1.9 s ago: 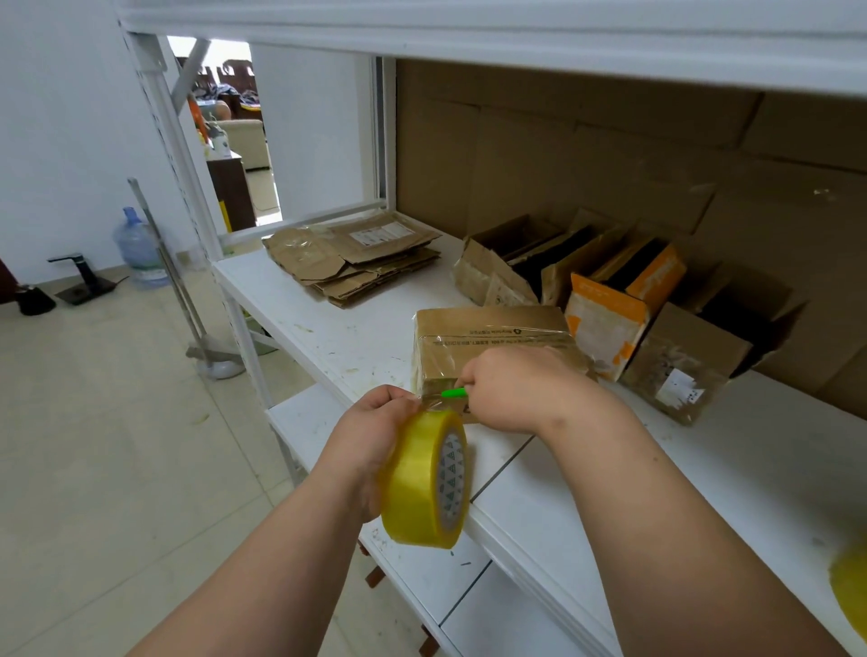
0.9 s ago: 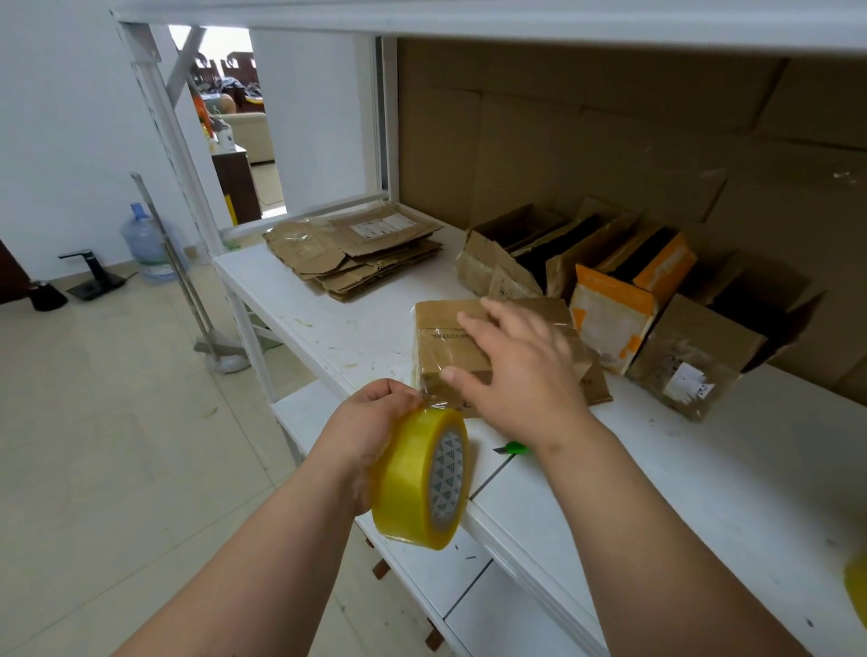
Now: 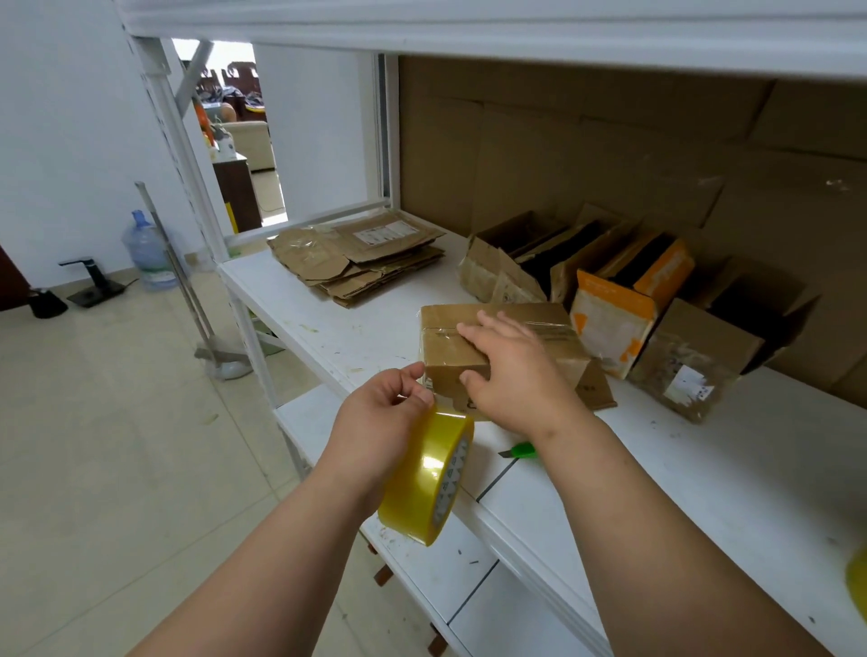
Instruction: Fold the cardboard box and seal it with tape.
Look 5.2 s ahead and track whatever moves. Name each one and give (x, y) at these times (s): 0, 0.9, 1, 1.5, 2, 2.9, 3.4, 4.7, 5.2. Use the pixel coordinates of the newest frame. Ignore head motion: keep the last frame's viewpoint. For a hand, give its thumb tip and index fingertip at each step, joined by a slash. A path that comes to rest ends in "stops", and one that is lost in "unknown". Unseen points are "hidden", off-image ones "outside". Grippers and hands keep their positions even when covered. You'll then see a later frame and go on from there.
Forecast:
yellow tape roll: (427, 477) (387, 421) (385, 418) (376, 399) (356, 417) (361, 427) (373, 426) (489, 336) (508, 304)
small printed cardboard box: (499, 358) (440, 345) (433, 336) (427, 307) (409, 313) (409, 328) stops
left hand: (429, 389)/(434, 401) (388, 348)/(384, 355) (381, 344)/(379, 350) (381, 329)/(381, 336) (379, 353)/(378, 352) (353, 341)/(355, 348) (323, 345)/(323, 355) (342, 291)/(336, 295) (336, 299)/(334, 297)
right hand: (459, 367)/(459, 313) (480, 385)/(512, 294) (473, 378)/(502, 286) (435, 325)/(512, 277) (404, 355)/(466, 293) (448, 378)/(451, 357) (362, 477)/(391, 464) (478, 329)/(478, 314) (515, 283)/(499, 280)

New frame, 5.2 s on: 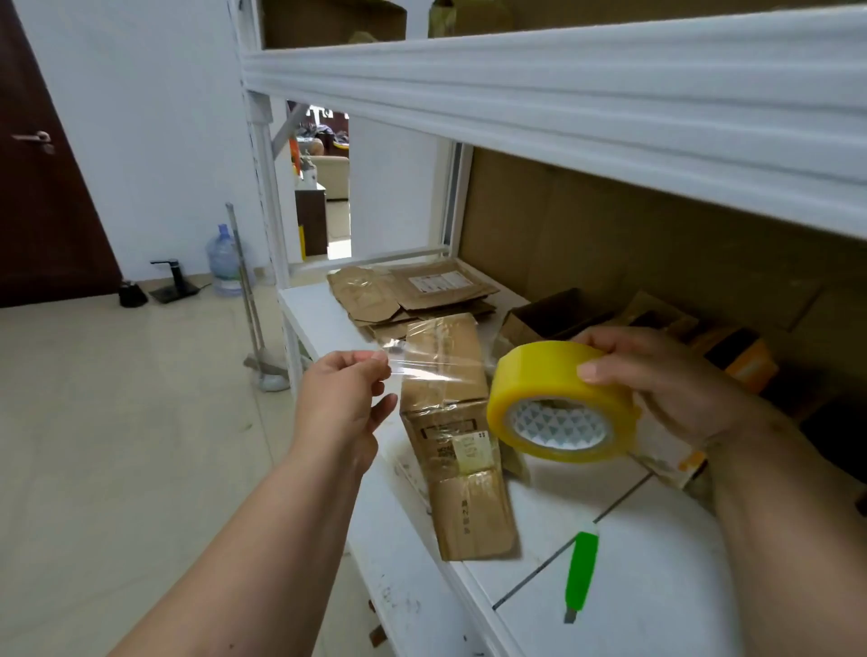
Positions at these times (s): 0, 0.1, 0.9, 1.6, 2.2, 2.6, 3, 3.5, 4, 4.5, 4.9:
yellow tape roll: (561, 402) (571, 399) (576, 421) (547, 455) (496, 461) (480, 462) (494, 470) (452, 433) (446, 446) (454, 448) (440, 427)
small printed cardboard box: (447, 396) (447, 396) (447, 396) (447, 396) (446, 385) (444, 381) (446, 389) (437, 365) (431, 355) (450, 354) (462, 350)
left hand: (380, 357)/(378, 354) (370, 364)/(368, 359) (367, 414)/(362, 418) (414, 414)/(423, 410) (394, 373)/(408, 381) (425, 381)/(409, 365) (407, 378)/(410, 372) (424, 376)/(384, 340) (431, 379)/(381, 326) (448, 374)/(389, 319) (441, 359)/(405, 302)
right hand: (573, 386)/(554, 369) (586, 387)/(559, 363) (530, 379)/(540, 384) (503, 410)/(530, 417) (465, 409)/(495, 421) (441, 398)/(489, 428) (467, 414)/(493, 431) (453, 412)/(452, 412) (492, 378)/(487, 383) (530, 411)/(545, 393) (516, 362)/(535, 336)

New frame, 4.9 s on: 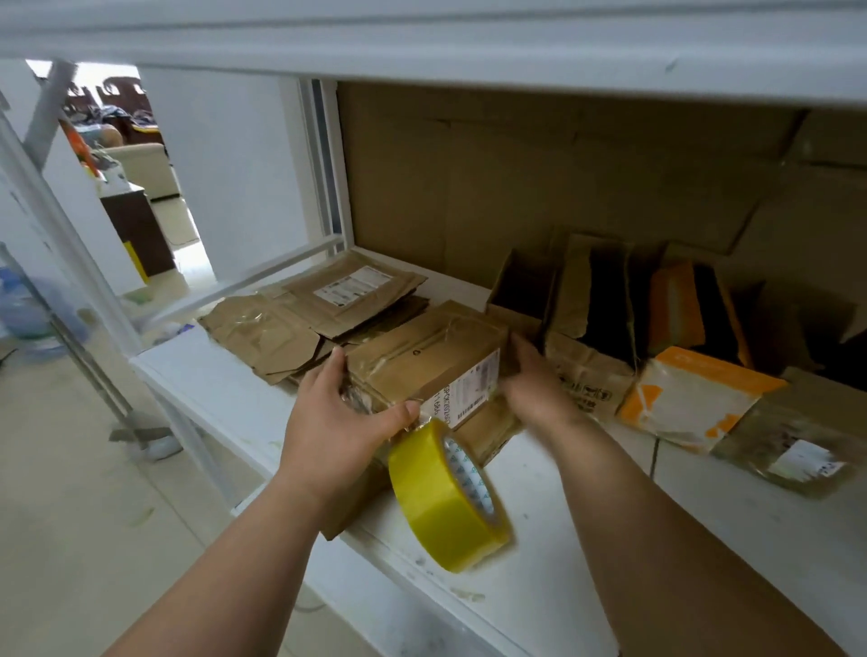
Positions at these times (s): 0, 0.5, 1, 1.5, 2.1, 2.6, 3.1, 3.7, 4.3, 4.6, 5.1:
yellow tape roll: (448, 494) (410, 476) (402, 484) (426, 543) (418, 526) (436, 517) (437, 519) (430, 524) (430, 523) stops
green utility knife: (667, 609) (667, 609) (667, 609) (667, 609) (667, 609) (626, 559) (582, 503) (424, 415) (422, 412) (492, 420) (486, 484)
small printed cardboard box: (425, 373) (418, 362) (405, 371) (431, 407) (449, 389) stops
left hand: (420, 407)/(338, 339) (409, 393)/(345, 328) (386, 400)/(329, 331) (399, 409)/(349, 363) (387, 426)/(376, 442) (407, 434)/(407, 445) (414, 447)/(406, 450) (406, 452)/(400, 452) stops
right hand: (492, 367)/(500, 327) (404, 419)/(429, 437) (398, 480)/(406, 498) (427, 504)/(427, 511) (425, 516)/(414, 494) (598, 521)/(600, 509) (596, 469)/(616, 468) (434, 408)/(435, 397) (419, 399)/(421, 411) (490, 404)/(485, 415) (471, 417)/(467, 438)

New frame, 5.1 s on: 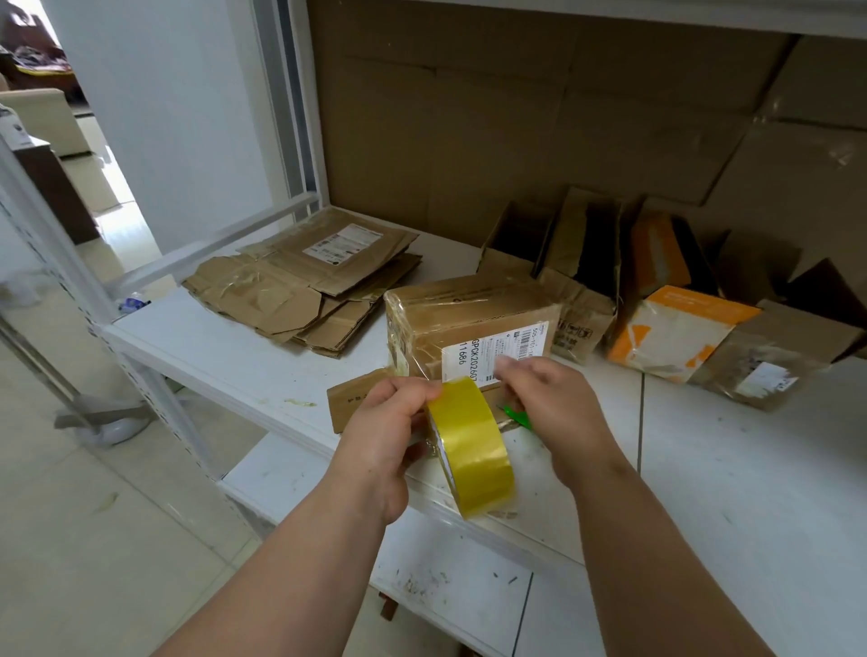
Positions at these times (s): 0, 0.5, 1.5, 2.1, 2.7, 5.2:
yellow tape roll: (470, 447) (470, 446) (486, 459) (503, 461) (682, 456) (720, 510)
green utility knife: (516, 416) hidden hidden hidden (572, 426) (572, 426)
small printed cardboard box: (470, 335) (470, 335) (465, 338) (468, 341) (471, 344) (452, 331)
left hand: (444, 389)/(436, 393) (407, 363)/(402, 379) (434, 362)/(433, 314) (435, 370)/(399, 274) (563, 385)/(561, 359) (371, 331)/(401, 348)
right hand: (498, 357)/(492, 378) (438, 375)/(440, 377) (469, 383)/(471, 382) (509, 385)/(504, 386) (708, 380)/(692, 388) (541, 364)/(564, 332)

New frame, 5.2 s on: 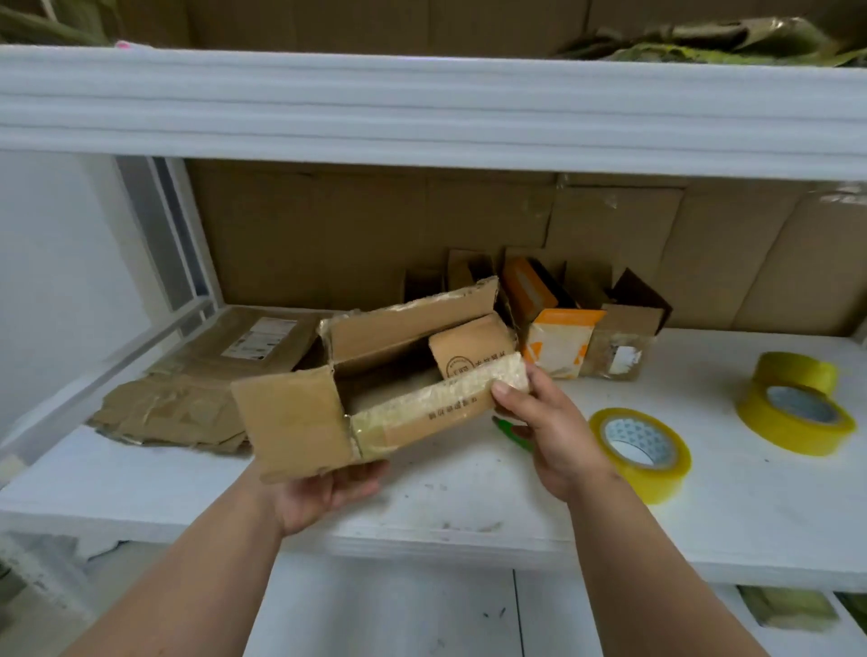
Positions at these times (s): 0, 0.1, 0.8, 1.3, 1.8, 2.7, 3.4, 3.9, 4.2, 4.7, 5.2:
small printed cardboard box: (413, 382) (446, 365) (809, 421) (824, 360) (700, 331) (683, 320) stops
plain brown cardboard box with label: (210, 375) (210, 375) (210, 375) (210, 375) (210, 375) (210, 375) (210, 375) (227, 362) (217, 361) (209, 364) (169, 293)
left hand: (339, 404)/(364, 413) (369, 397)/(396, 395) (711, 345)/(703, 387) (800, 353)/(735, 318) (692, 367)/(668, 345) (571, 347)/(551, 330) (233, 444)/(208, 415) (240, 420)/(208, 389) (241, 411)/(196, 389) (192, 413)/(199, 412) outside/(30, 315)
right hand: (487, 388)/(492, 360) (530, 384)/(529, 364) outside (841, 388)/outside (710, 346)/(738, 334) (640, 352)/(636, 336) (312, 414)/(306, 402) (277, 389)/(273, 373) (261, 408)/(246, 376) (276, 421)/(262, 380) (286, 373)/(288, 341)

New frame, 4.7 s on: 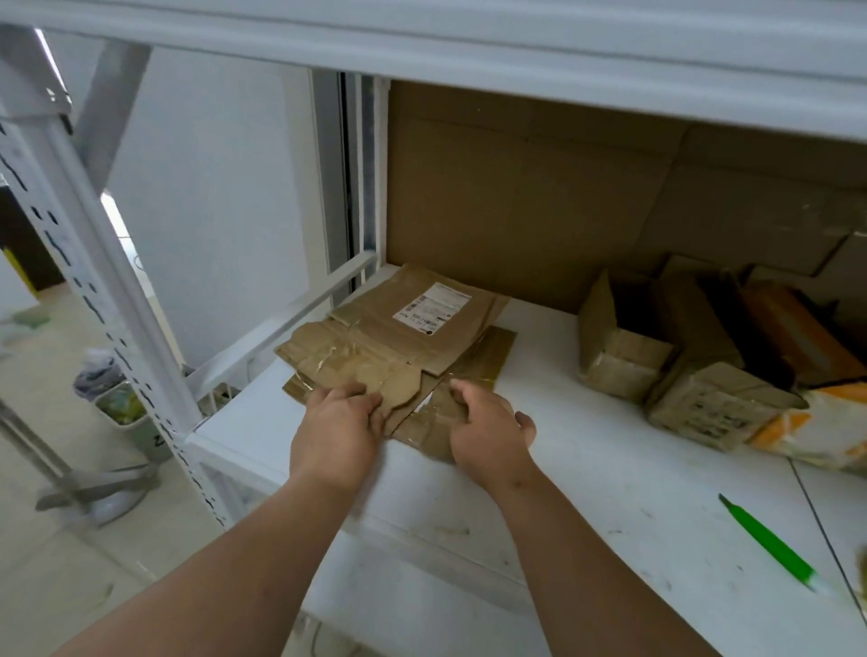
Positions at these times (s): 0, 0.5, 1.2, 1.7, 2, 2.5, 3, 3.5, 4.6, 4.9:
plain brown cardboard box with label: (390, 339) (383, 260) (571, 435) (703, 519) (702, 515) (669, 498) (674, 508) (663, 503) (658, 508) (662, 513)
left hand: (383, 400)/(383, 396) (255, 256)/(277, 274) (419, 338)/(442, 334) (570, 381)/(579, 396) (620, 411)/(573, 423) (584, 448)/(527, 343) (593, 440)/(613, 372) (650, 463)/(593, 385) (628, 483)/(597, 412) (665, 483)/(603, 438)
right hand: (467, 432)/(449, 376) (485, 379)/(489, 340) (678, 478)/(724, 425) (865, 553)/outside outside (829, 496)/outside (804, 490)/(805, 437) (788, 470)/(763, 438) (745, 481)/(740, 458) (823, 500)/(790, 464)

